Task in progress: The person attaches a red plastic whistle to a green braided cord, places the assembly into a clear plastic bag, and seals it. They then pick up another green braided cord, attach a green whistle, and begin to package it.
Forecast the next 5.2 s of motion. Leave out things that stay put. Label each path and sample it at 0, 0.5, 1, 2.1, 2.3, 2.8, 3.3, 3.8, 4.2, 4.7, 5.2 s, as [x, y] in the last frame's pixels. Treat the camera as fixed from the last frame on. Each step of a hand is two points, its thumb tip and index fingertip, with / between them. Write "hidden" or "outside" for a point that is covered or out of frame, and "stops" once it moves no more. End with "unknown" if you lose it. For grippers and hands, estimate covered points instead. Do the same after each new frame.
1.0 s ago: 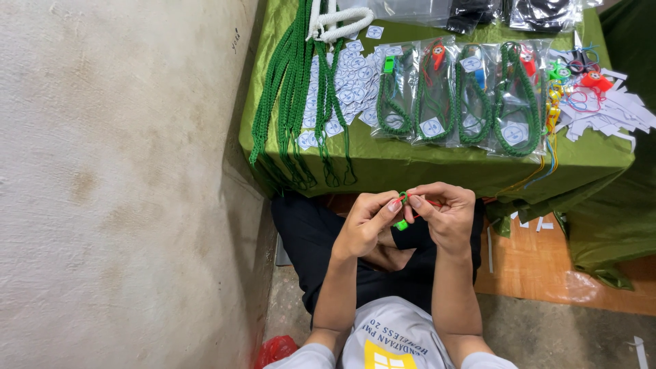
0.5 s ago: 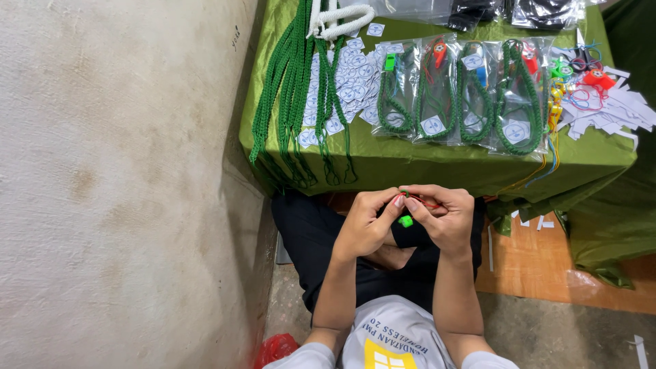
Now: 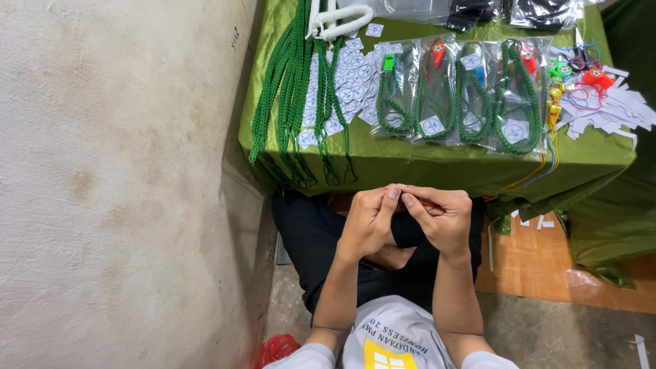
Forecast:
green whistle with red string: [400, 219] [395, 218] [435, 220] [400, 205] [401, 203] [388, 187] [370, 171] [359, 164] [375, 185] [397, 213] [392, 217]
green braided cord: hidden hidden hidden [371, 205] [371, 232] [373, 231] [368, 216] [363, 218] [376, 198] [382, 206] [375, 211]
left hand: [395, 185]/[397, 214] [397, 181]/[383, 219] [401, 189]/[406, 199] [391, 198]/[393, 208] [384, 190]/[392, 205] [364, 175]/[376, 183] [340, 164]/[353, 162] [347, 163]/[358, 159] [397, 200]/[395, 190] [396, 208]/[397, 206] [393, 213]/[395, 211]
right hand: [408, 195]/[400, 189] [404, 201]/[403, 188] [423, 182]/[424, 180] [519, 162]/[544, 145] [458, 173]/[459, 161] [375, 193]/[367, 185] [376, 177]/[370, 166] [373, 192]/[364, 187] [414, 187]/[408, 184] [406, 203]/[402, 200] [401, 208]/[400, 206]

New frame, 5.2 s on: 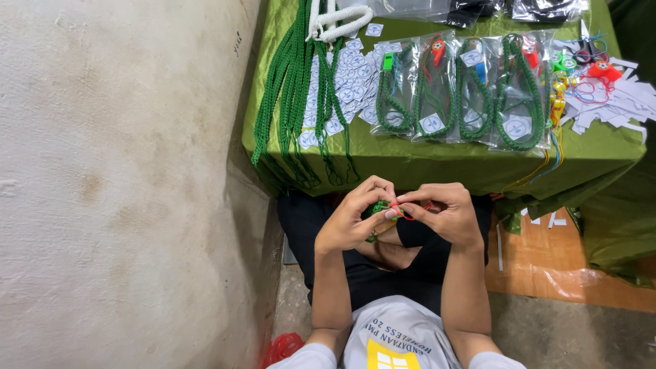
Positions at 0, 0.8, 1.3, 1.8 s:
green whistle with red string: [395, 215] [403, 228] [399, 218] [399, 212]
left hand: [395, 211]/[397, 209] [399, 214]/[401, 209] [401, 199]/[402, 194] [400, 197]/[403, 193]

